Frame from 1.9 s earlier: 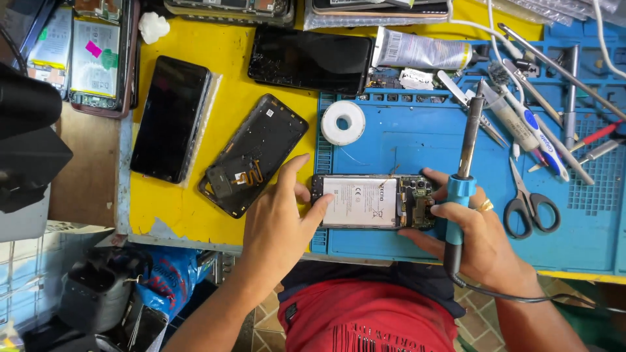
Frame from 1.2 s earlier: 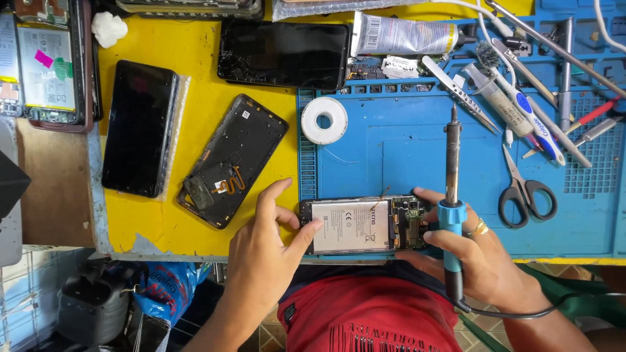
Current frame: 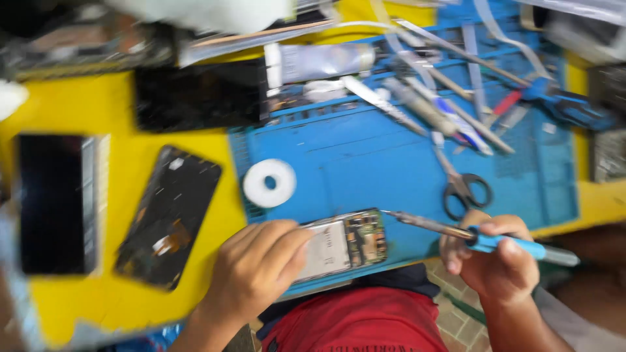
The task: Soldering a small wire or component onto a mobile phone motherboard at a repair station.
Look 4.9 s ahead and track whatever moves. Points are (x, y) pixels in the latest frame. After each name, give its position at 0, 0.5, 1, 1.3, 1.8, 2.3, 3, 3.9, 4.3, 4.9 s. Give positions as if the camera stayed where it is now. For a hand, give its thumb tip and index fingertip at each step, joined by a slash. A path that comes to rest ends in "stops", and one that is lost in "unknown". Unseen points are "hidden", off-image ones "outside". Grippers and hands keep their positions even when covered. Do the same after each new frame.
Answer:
blue-handled soldering iron: (479, 240) outside outside (551, 250) (420, 270) (403, 270) (403, 276) stops
left hand: (302, 240)/(306, 237) (295, 244)/(315, 231) (324, 236)/(326, 232) (318, 236)/(324, 234) (307, 233)/(308, 235) (300, 233)/(302, 233) stops
right hand: (509, 247)/(490, 231) outside outside (576, 253)/(548, 233) (431, 281)/(413, 273) (409, 282)/(394, 278) (403, 285)/(393, 281) (404, 289)/(394, 283) stops

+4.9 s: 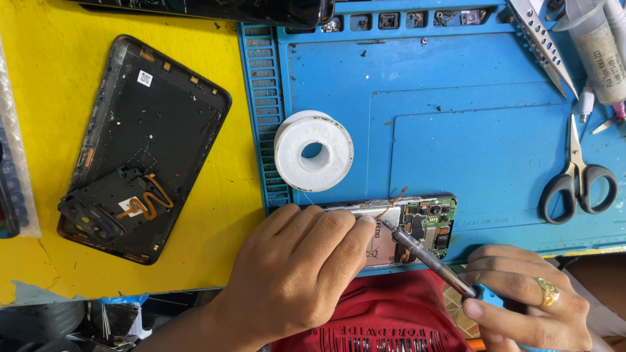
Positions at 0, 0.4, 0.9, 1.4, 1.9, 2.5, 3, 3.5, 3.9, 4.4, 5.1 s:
blue-handled soldering iron: (485, 297) (485, 299) (541, 329) (571, 351) (569, 347) (514, 325) (494, 300) (487, 298) (484, 299) stops
white spool of solder wire: (313, 151) (316, 151) (325, 108) (310, 94) stops
silver precision knife with yellow tip: outside outside outside outside outside outside (326, 240) (316, 237) (315, 240) stops
left hand: (368, 237)/(363, 224) (342, 220)/(347, 214) (339, 176)/(349, 177) outside outside (577, 145)/outside (332, 258)/(338, 225) (320, 239)/(337, 220) (317, 241)/(336, 222) (318, 243)/(339, 221) (323, 240)/(339, 224)
right hand: (478, 312)/(467, 303) (480, 312)/(468, 307) outside/(496, 325) outside outside/(538, 351) (510, 338)/(483, 324) (487, 321)/(472, 302) (468, 313)/(463, 300) (467, 312)/(458, 298) (464, 309)/(456, 300) (457, 307)/(453, 299)

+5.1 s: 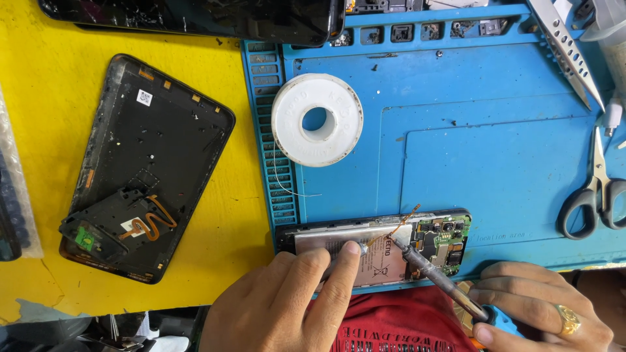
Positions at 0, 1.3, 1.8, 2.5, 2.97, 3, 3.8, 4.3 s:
right hand: (470, 327)/(467, 320) (474, 334)/(466, 321) (473, 330)/(466, 315) (481, 338)/(457, 328) (475, 339)/(482, 294) (471, 337)/(482, 294) (467, 332)/(481, 291) (463, 339)/(480, 293)

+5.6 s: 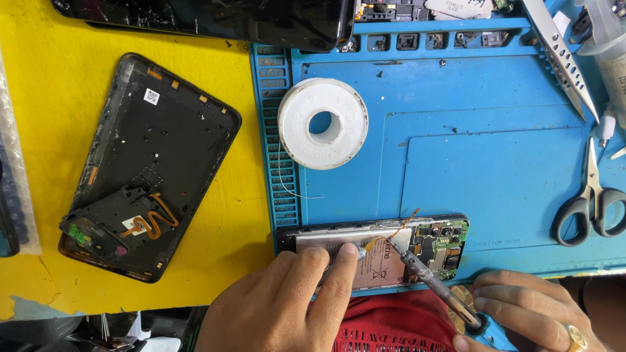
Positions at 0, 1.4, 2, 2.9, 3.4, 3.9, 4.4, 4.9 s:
blue-handled soldering iron: (485, 330) (541, 315) (557, 294) (553, 347) (518, 333) (503, 327) stops
white spool of solder wire: (323, 123) (323, 123) (323, 123) (335, 155) (331, 157) (330, 162) stops
silver precision knife with yellow tip: (326, 274) (421, 132) (478, 207) stops
left hand: (330, 265)/(346, 245) (618, 178)/(608, 181) outside (378, 274)/(384, 273) (379, 261)/(377, 258) (384, 252)/(365, 256) (388, 256)/(374, 246) (389, 253)/(375, 248)
right hand: (466, 342)/(476, 297) (536, 334)/(513, 327) (564, 316)/(539, 299) outside/(542, 308) outside/(499, 339) (491, 346)/(477, 327) (479, 341)/(464, 320) (476, 343)/(463, 321)

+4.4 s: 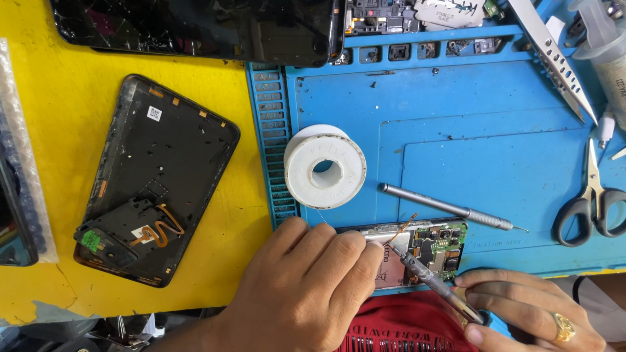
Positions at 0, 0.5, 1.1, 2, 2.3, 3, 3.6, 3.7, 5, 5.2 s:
blue-handled soldering iron: (492, 324) (492, 323) (492, 323) (488, 322) (488, 321) (491, 324) (526, 311) (523, 310) (515, 308) (516, 308)
silver precision knife with yellow tip: (451, 207) (451, 207) (451, 207) (393, 186) (599, 234) (292, 272) (315, 262) (320, 264) (328, 271) (329, 271)
left hand: (380, 258)/(367, 248) (381, 255)/(369, 249) (333, 237)/(332, 215) (493, 243)/(488, 273) (489, 246)/(494, 252) (306, 280)/(322, 250) (327, 268)/(346, 244) (330, 266)/(347, 245) (337, 280)/(348, 248) (330, 275)/(348, 246)
right hand: (473, 336)/(458, 316) (470, 337)/(457, 317) (467, 332)/(458, 317) (487, 343)/(470, 334) (485, 346)/(471, 332) (476, 345)/(463, 326) (536, 349)/(513, 324) (525, 348)/(504, 322) (508, 341)/(493, 315) (510, 342)/(492, 315)

